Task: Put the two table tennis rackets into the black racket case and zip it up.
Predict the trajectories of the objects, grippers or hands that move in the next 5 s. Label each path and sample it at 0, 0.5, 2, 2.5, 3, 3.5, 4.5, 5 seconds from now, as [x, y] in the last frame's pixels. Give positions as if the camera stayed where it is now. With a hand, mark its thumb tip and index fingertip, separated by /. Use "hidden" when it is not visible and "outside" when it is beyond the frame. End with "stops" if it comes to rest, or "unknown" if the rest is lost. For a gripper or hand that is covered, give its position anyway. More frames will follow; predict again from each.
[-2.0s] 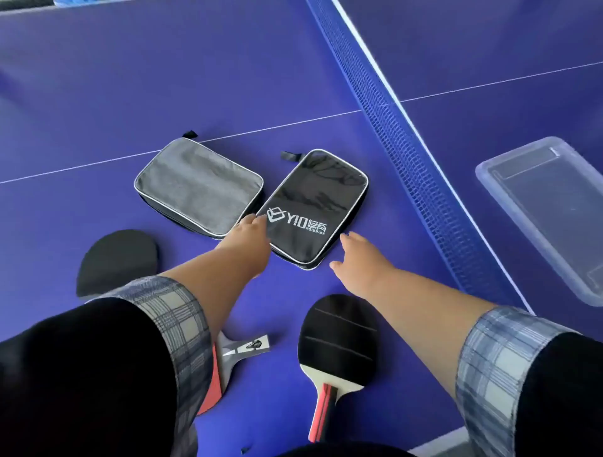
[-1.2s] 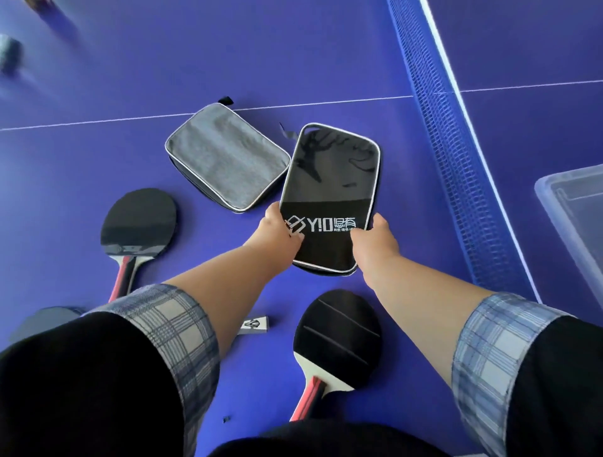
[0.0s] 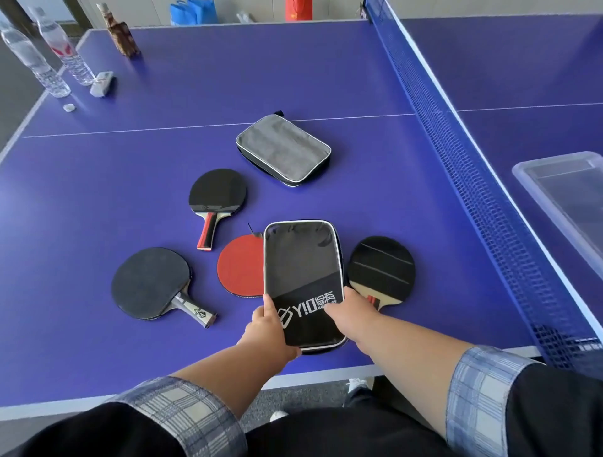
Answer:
black racket case with white logo: [303, 285] [307, 281] [271, 289] stops
black racket with streaked rubber and red handle: [381, 275] [381, 275] [381, 275] [381, 275] [382, 276] [381, 272] [312, 263] [314, 269]
left hand: [300, 348]/[263, 289] [293, 337]/[270, 281] [260, 326]/[258, 284] [301, 324]/[301, 286] [359, 308]/[362, 306] [357, 302]/[357, 292] [289, 283]/[289, 282] [286, 291]/[275, 278]
right hand: [329, 304]/[331, 298] [331, 301]/[341, 297] [291, 323]/[300, 282] [341, 309]/[347, 285] [366, 319]/[371, 328] [360, 308]/[378, 312] [320, 314]/[326, 299] [316, 325]/[328, 313]

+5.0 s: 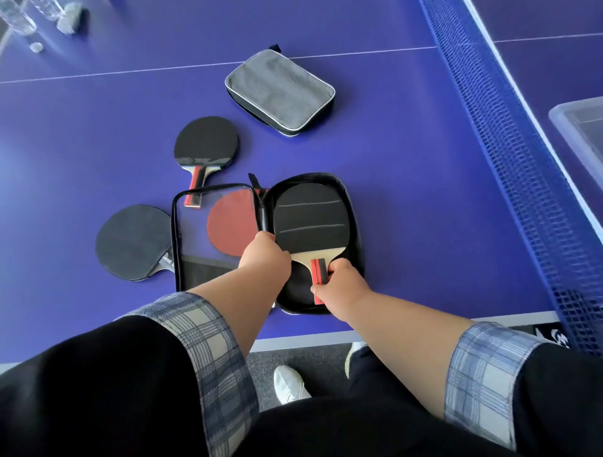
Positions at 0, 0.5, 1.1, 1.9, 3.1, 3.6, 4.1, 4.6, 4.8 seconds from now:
black racket with streaked rubber and red handle: [312, 228] [301, 244] [301, 244] [301, 244] hidden hidden hidden hidden hidden
plain black racket with red handle: [205, 151] [205, 151] [205, 151] [199, 137] [310, 231] [312, 224] stops
left hand: [281, 251]/[270, 237] [269, 237]/[254, 225] [172, 186]/[179, 181] [173, 144]/[170, 136] [287, 249]/[287, 248] [285, 240]/[288, 238] [301, 265]/[289, 257] [252, 276]/[261, 267] [201, 286]/[192, 270]
right hand: [313, 287]/[327, 275] [308, 236]/[315, 221] [209, 146]/[208, 149] [213, 142]/[229, 143] [331, 245]/[341, 228] [330, 241]/[341, 221] [311, 273]/[324, 271] [317, 265]/[334, 261] [264, 280]/[275, 239]

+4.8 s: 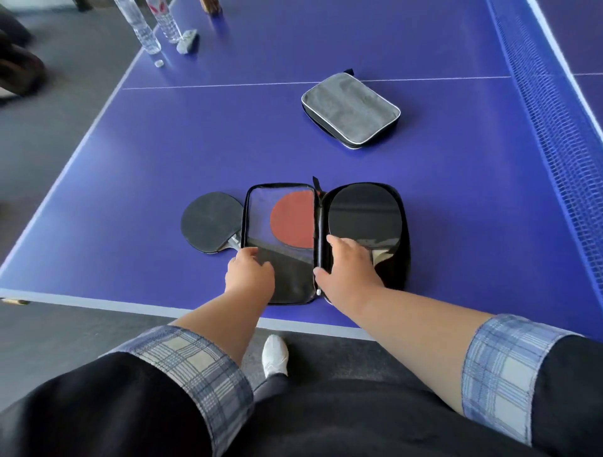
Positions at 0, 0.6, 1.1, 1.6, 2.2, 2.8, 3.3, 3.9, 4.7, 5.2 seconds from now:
black racket case with white logo: [320, 243] [329, 240] [367, 242] [367, 240] [369, 240] [369, 240] [365, 240] [361, 241] [357, 241] [356, 245]
left hand: [262, 264]/[255, 250] [281, 242]/[285, 250] [342, 271]/[359, 253] [356, 281]/[386, 266] [363, 286]/[396, 283] [360, 285]/[393, 284] [360, 291]/[391, 288] [366, 308]/[387, 290] [379, 307]/[398, 292] [371, 312]/[387, 301]
right hand: [317, 267]/[330, 234] [282, 285]/[284, 251] [376, 295]/[383, 306] [378, 296]/[393, 311] [316, 285]/[318, 293] [334, 307]/[319, 298] [348, 315]/[342, 329] [410, 315]/[408, 330] [416, 302]/[415, 309] [423, 255]/[428, 268]

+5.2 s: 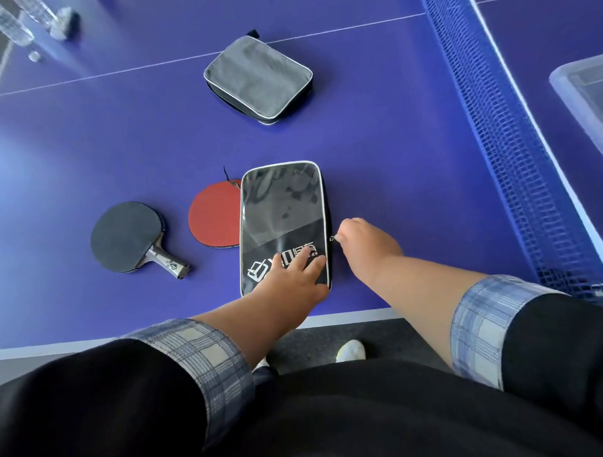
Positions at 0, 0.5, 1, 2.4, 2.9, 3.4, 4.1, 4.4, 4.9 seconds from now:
black racket case with white logo: [284, 231] [295, 240] [292, 249] [309, 245] [310, 246] [310, 247] [313, 236] [393, 209] [437, 180]
left hand: [302, 300]/[319, 283] [318, 240]/[317, 197] [314, 234]/[317, 194] [309, 234]/[315, 196] unknown
right hand: [345, 230]/[352, 243] [338, 231]/[334, 234] [340, 224]/[333, 219] [239, 167]/[242, 169] unknown

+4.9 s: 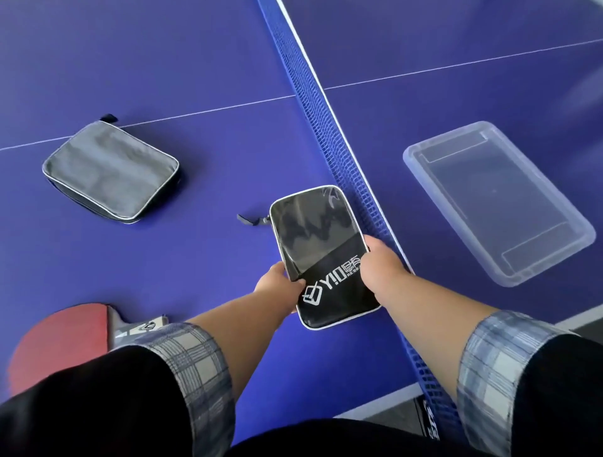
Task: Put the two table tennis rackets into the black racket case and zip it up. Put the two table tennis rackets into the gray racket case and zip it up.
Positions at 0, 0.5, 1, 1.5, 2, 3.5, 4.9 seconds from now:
black racket case with white logo: [326, 257] [330, 254] [347, 230] stops
gray racket case: [111, 171] [111, 171] [111, 171] [111, 171] [112, 176] [139, 340] [224, 317]
left hand: [301, 280]/[297, 267] [284, 291]/[257, 262] [100, 316]/[82, 293] [59, 246]/[54, 240] [104, 216]/[91, 208] [123, 391]/[117, 364] [141, 392]/[105, 365]
right hand: [373, 258]/[353, 234] [337, 250]/[344, 221] [190, 288]/[210, 254] [112, 203]/[136, 180] [157, 179]/[155, 160] [141, 447]/[188, 356] [259, 376]/[263, 399]

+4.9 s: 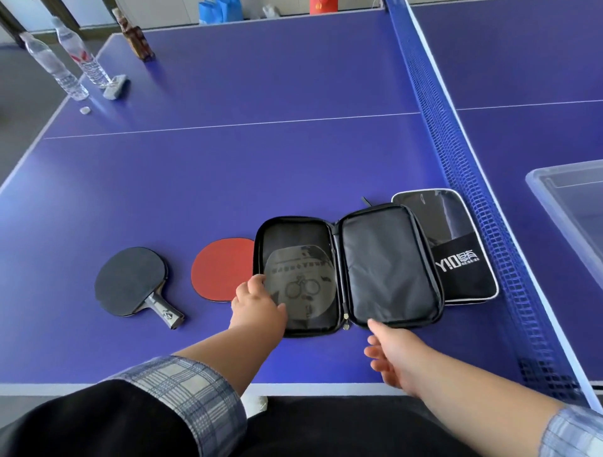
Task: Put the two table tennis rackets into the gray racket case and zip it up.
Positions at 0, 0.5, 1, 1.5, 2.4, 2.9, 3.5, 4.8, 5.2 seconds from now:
gray racket case: [344, 271] [336, 273] [306, 272] stops
dark racket with gray handle: [135, 283] [135, 283] [135, 283] [156, 283] [275, 236] [349, 250] [353, 251] [317, 253] [317, 253]
red racket with gray handle: [225, 269] [225, 269] [225, 269] [225, 269] [225, 269] [225, 269] [225, 269] [215, 266] [196, 271]
left hand: [281, 304]/[260, 278] [260, 300]/[262, 305] [222, 291]/[216, 305] [120, 305]/[128, 316] [234, 254]/[232, 248] [322, 264]/[325, 263] [335, 276]/[327, 274] [199, 273]/[200, 281] [164, 272]/[172, 269]
right hand: [370, 321]/[368, 343] [304, 341]/[309, 283] [264, 330]/[278, 282] [149, 322]/[171, 300] [264, 289]/[276, 281] [348, 298]/[355, 295] [357, 308]/[374, 285] [217, 325]/[220, 286] [194, 318]/[197, 282]

